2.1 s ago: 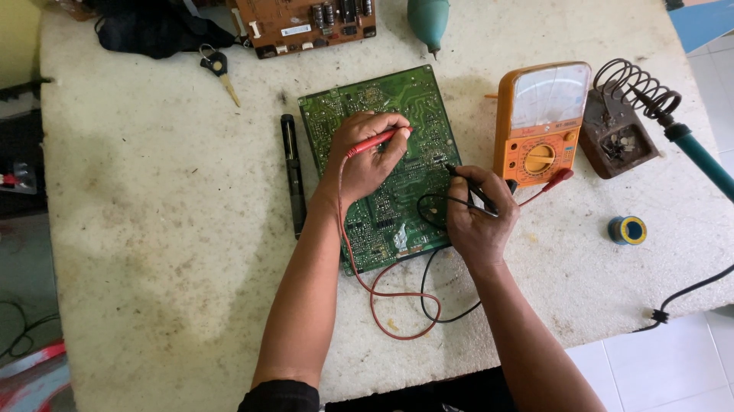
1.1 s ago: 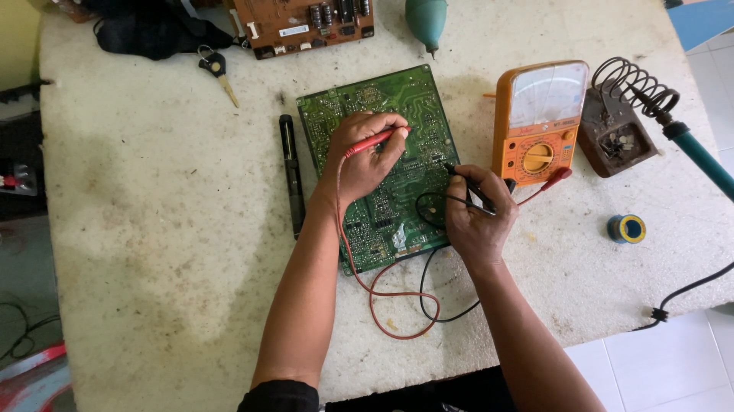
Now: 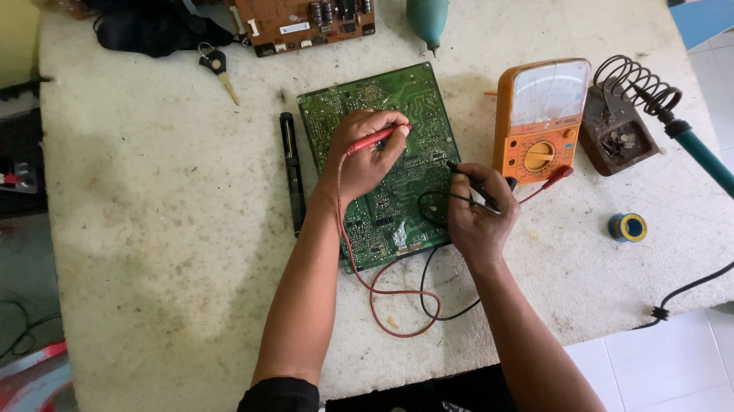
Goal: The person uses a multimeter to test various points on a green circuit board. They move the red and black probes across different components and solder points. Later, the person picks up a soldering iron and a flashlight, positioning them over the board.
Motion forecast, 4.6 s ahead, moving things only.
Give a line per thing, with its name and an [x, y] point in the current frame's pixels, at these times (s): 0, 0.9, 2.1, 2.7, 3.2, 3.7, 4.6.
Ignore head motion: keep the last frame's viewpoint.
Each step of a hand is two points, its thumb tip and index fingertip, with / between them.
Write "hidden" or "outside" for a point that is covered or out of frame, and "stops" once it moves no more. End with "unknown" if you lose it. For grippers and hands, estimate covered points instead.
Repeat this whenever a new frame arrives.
black multimeter probe: [475, 185] [478, 205] [482, 205] [482, 204] [477, 202] [481, 201] [479, 215]
right hand: [464, 173]/[460, 168] [465, 193]/[463, 187] [464, 190]/[464, 184] [462, 190]/[464, 183] [463, 191]/[462, 186] [466, 190]/[464, 185] [460, 203]/[458, 199]

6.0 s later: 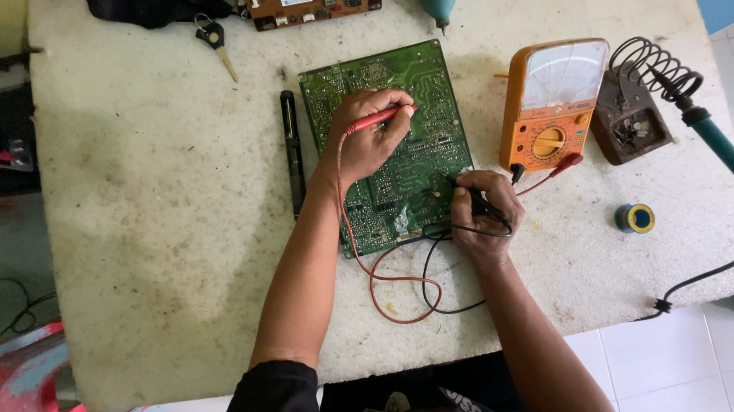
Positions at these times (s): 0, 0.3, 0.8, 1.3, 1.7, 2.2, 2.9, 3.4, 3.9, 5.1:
red multimeter probe: [375, 118] [376, 118] [375, 118] [374, 118] [375, 118] [375, 118] [375, 117] [374, 117] [374, 117] [370, 313]
black multimeter probe: [477, 199] [478, 199] [478, 198] [476, 196] [477, 196] [477, 196] [476, 194] [475, 195] [476, 194] [535, 247]
left hand: [413, 109]/[416, 111] [412, 108]/[416, 110] [413, 108]/[416, 110] [413, 109]/[417, 111] [414, 110]/[418, 111] [413, 109]/[417, 110] [412, 108]/[416, 110] [412, 108]/[416, 110] [413, 107]/[416, 109] [398, 305]/[398, 310]
right hand: [462, 187]/[460, 184] [461, 185]/[460, 182] [464, 183]/[462, 180] [460, 183]/[459, 180] [459, 181]/[459, 178] [459, 181]/[459, 178] [458, 181]/[460, 179] [457, 181]/[459, 179] [457, 181]/[459, 178] [509, 232]/[509, 229]

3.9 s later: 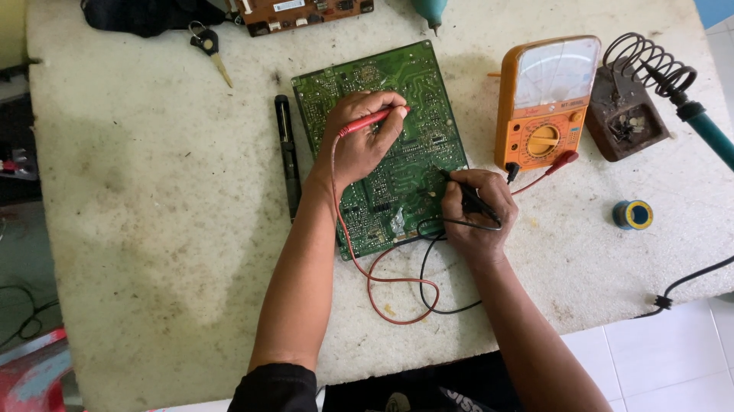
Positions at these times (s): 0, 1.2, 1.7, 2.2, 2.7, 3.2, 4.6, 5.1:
red multimeter probe: [368, 119] [367, 311] [520, 295] [566, 269] [569, 237] stops
black multimeter probe: [470, 195] [530, 243] [585, 275] [608, 269] [586, 246] stops
black pen-shaped desoldering pump: [287, 156] [287, 156] [287, 156] [287, 156] [280, 156] [264, 146] [290, 95] [301, 86]
teal-handled soldering iron: [704, 127] [704, 127] [704, 127] [704, 127] [704, 127] [704, 127] hidden [480, 177]
left hand: [405, 109]/[409, 111] [395, 307]/[395, 311] [526, 301]/[552, 270] [561, 309]/[584, 256] [287, 172]/[266, 153] [269, 157]/[259, 130] [269, 77]/[303, 90] [311, 68]/[299, 51]
right hand: [452, 182]/[454, 178] [505, 232]/[506, 228] [577, 281]/[572, 251] [584, 291]/[599, 243] [635, 266]/[639, 234] [595, 273]/[605, 243] outside/[724, 246] [489, 179]/[486, 169]

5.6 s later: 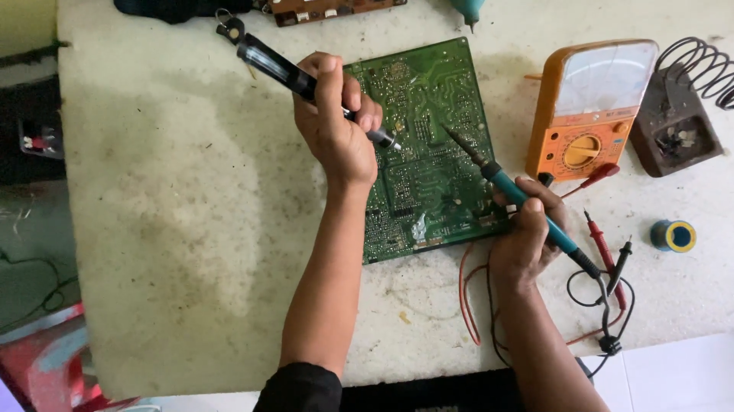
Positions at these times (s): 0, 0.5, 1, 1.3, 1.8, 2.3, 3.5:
black pen-shaped desoldering pump: [317, 92] [327, 89] [242, 89] [260, 88] [309, 137] stops
teal-handled soldering iron: [516, 195] [510, 190] [514, 187] [515, 185] [523, 186] [535, 191] [539, 194]
blue and yellow solder spool: [673, 236] [673, 236] [673, 236] [673, 236] [673, 236] hidden [491, 216]
left hand: [331, 65]/[340, 80] [346, 70]/[343, 62] [259, 65]/[243, 60] [270, 99]/[232, 63] [323, 131]/[289, 114] [683, 227]/[681, 206] [492, 235]/[494, 190]
right hand: [532, 205]/[522, 186] [515, 191]/[511, 180] [523, 190]/[519, 178] [524, 188]/[521, 176] [524, 180]/[521, 169] [543, 191]/[533, 175] [509, 221]/[541, 213]

